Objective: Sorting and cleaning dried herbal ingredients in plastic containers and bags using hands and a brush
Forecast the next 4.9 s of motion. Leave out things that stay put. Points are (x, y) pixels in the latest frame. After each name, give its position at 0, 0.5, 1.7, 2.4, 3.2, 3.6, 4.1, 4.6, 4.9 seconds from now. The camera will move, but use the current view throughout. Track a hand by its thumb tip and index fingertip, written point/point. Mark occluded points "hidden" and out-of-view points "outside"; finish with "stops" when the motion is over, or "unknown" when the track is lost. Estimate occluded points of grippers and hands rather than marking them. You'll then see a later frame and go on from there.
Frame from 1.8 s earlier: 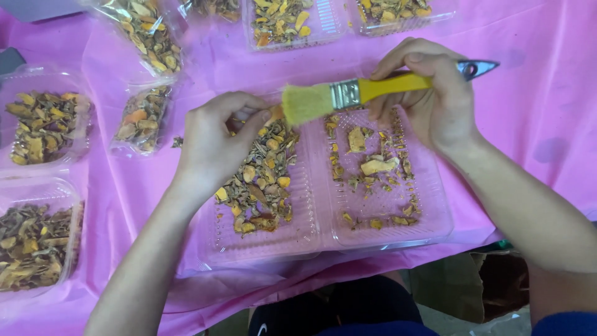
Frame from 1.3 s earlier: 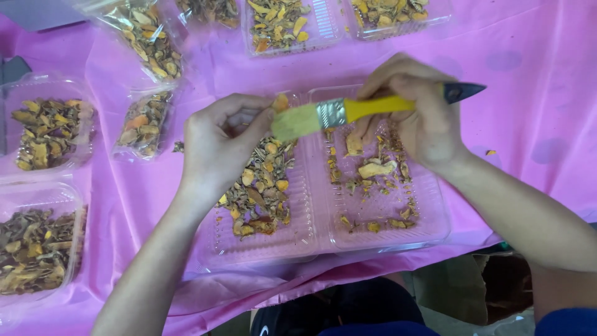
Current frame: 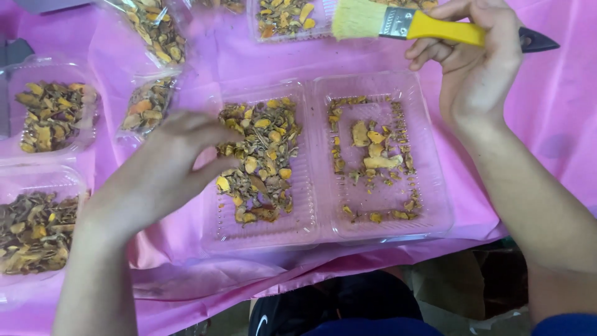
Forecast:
yellow-handled paintbrush: (437, 28) (429, 37) (420, 56) (419, 62) (415, 66) (404, 72) (396, 97) (395, 87) (393, 89)
pale dried herb slice: hidden hidden hidden hidden hidden hidden (274, 106) (269, 117) (271, 109)
left hand: (239, 163)/(245, 139) (252, 176)/(247, 159) (248, 158)/(255, 152) (259, 171)/(264, 150) (243, 158)/(255, 130) (254, 141)/(252, 111) (279, 120)/(284, 90) (269, 131)/(265, 115) (269, 120)/(272, 103)
right hand: (478, 12)/(435, 19) (467, 16)/(423, 29) (454, 29)/(419, 48) (451, 33)/(412, 54) (445, 34)/(406, 57) (439, 36)/(398, 62) (427, 59)/(390, 84) (427, 51)/(385, 76) (431, 53)/(391, 76)

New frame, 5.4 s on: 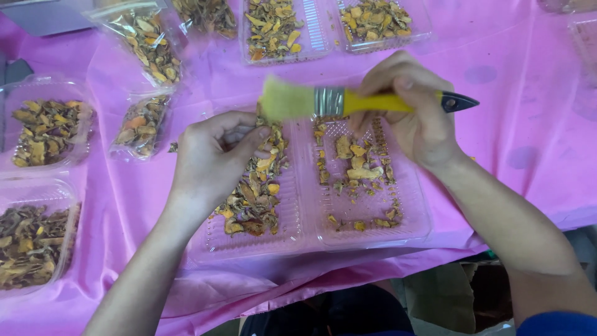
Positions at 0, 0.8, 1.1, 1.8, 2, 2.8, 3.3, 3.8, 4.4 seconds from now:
yellow-handled paintbrush: (368, 103) (367, 103) (411, 45) (381, 79) (373, 93) (371, 87) (382, 101) (418, 61) (384, 112)
pale dried herb slice: (263, 122) (264, 96) (339, 140) hidden hidden hidden hidden hidden hidden
long tan dried herb slice: hidden hidden hidden hidden (247, 134) (265, 112) (289, 134) (348, 177) (348, 177)
left hand: (267, 132)/(271, 122) (267, 111)/(264, 95) (320, 136)/(338, 129) (257, 155)/(267, 147) (255, 140)/(259, 133) (257, 115)/(258, 105) (275, 127)/(277, 117) (308, 130)/(316, 113) (261, 157)/(266, 149)
right hand: (385, 89)/(360, 102) (393, 72)/(366, 91) (440, 26)/(404, 36) (406, 50)/(372, 69) (400, 62)/(368, 80) (398, 61)/(371, 77) (406, 65)/(382, 88) (446, 37)/(416, 50) (416, 67)/(383, 96)

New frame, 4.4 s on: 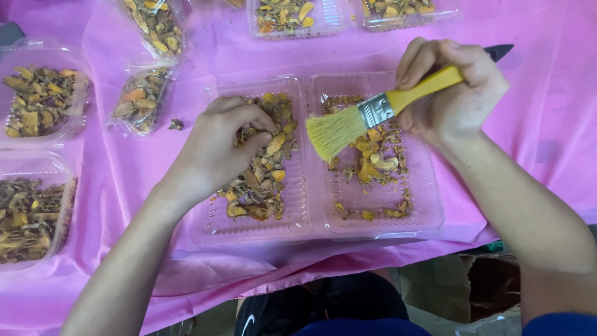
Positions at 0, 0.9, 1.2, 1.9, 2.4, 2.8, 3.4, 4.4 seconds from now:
yellow-handled paintbrush: (409, 96) (383, 87) (380, 85) (394, 81) (426, 38) (420, 45) (413, 52) (388, 95)
broad yellow dried herb slice: hidden (269, 103) (271, 94) (274, 67) (369, 147) stops
small brown dried herb piece: hidden hidden hidden hidden hidden hidden (256, 128) (274, 108)
left hand: (270, 141)/(276, 132) (272, 121)/(275, 109) (272, 112)/(280, 96) (277, 82)/(279, 69) (320, 99)/(333, 88) (262, 143)/(259, 104) (253, 135)/(259, 129) (273, 119)/(278, 108)
right hand: (451, 47)/(410, 79) (409, 55)/(378, 75) (410, 61)/(378, 81) (423, 43)/(389, 68) (468, 17)/(424, 28) (460, 19)/(420, 35) (453, 26)/(411, 43) (417, 56)/(386, 85)

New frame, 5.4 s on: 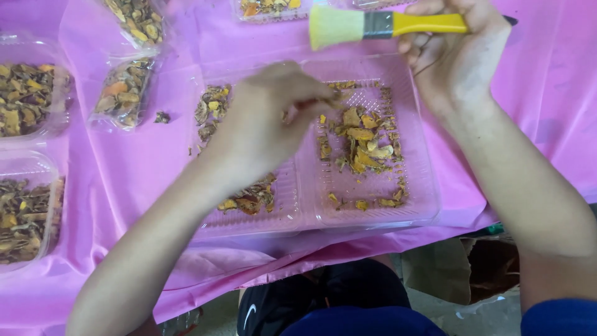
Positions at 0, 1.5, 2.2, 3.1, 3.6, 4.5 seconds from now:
yellow-handled paintbrush: (413, 24) (371, 67) (363, 86) (383, 67) (410, 22) (391, 43)
oval yellow dried herb slice: hidden (236, 97) (256, 93) (273, 91) (362, 134) (362, 134)
left hand: (315, 99)/(332, 100) (233, 106)/(240, 98) (256, 101)/(261, 92) (267, 88)/(258, 58) (292, 105)/(308, 97) (227, 139)/(231, 131)
right hand: outside/(409, 12) (397, 29)/(367, 52) (402, 44)/(363, 72) (430, 3)/(384, 46) outside/(410, 6) outside/(385, 33)

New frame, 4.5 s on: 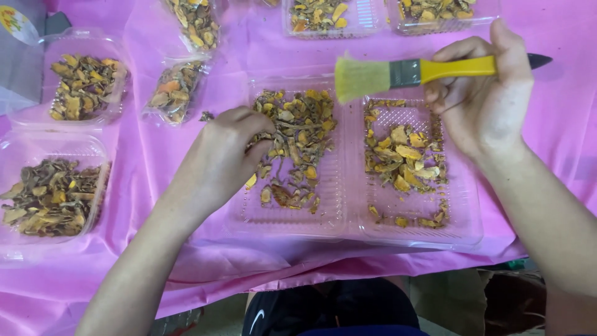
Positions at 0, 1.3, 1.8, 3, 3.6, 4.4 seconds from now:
yellow-handled paintbrush: (442, 69) (417, 98) (468, 42) (461, 50) (452, 58) (422, 94)
ragged dried herb piece: hidden (302, 99) (352, 95) hidden hidden hidden
yellow-brown dried herb slice: hidden hidden hidden (260, 158) (276, 136) (310, 107)
left hand: (268, 143)/(272, 136) (297, 114)/(296, 102) (344, 97)/(346, 83) (258, 174)/(263, 155) (266, 153)/(278, 137) (311, 113)/(318, 99)
right hand: (495, 26)/(437, 59) (462, 51)/(420, 86) (514, 19)/(466, 29) (509, 29)/(463, 36) (505, 18)/(455, 41) (469, 47)/(424, 80)

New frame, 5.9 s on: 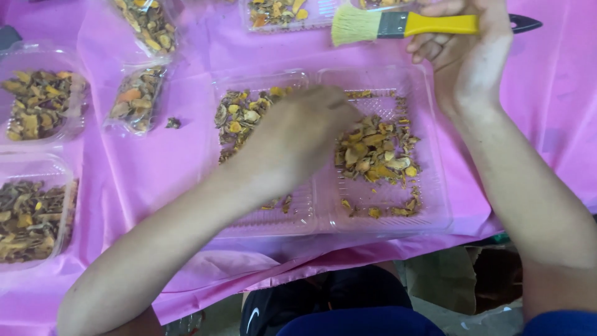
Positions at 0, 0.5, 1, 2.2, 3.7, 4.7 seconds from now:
yellow-handled paintbrush: (431, 24) (431, 26) (422, 35) (369, 113) (429, 31) (421, 42)
thin tan dried herb strip: hidden hidden hidden (270, 114) (382, 128) (382, 128)
left hand: (330, 113)/(341, 127) (319, 83)/(332, 77) (252, 151)/(262, 123) (262, 120)/(267, 115) (238, 173)/(241, 132) (272, 157)/(272, 106)
right hand: outside/(426, 12) outside/(420, 18) (467, 0)/(414, 23) (398, 64)/(366, 94) outside/(423, 19) (464, 7)/(415, 32)

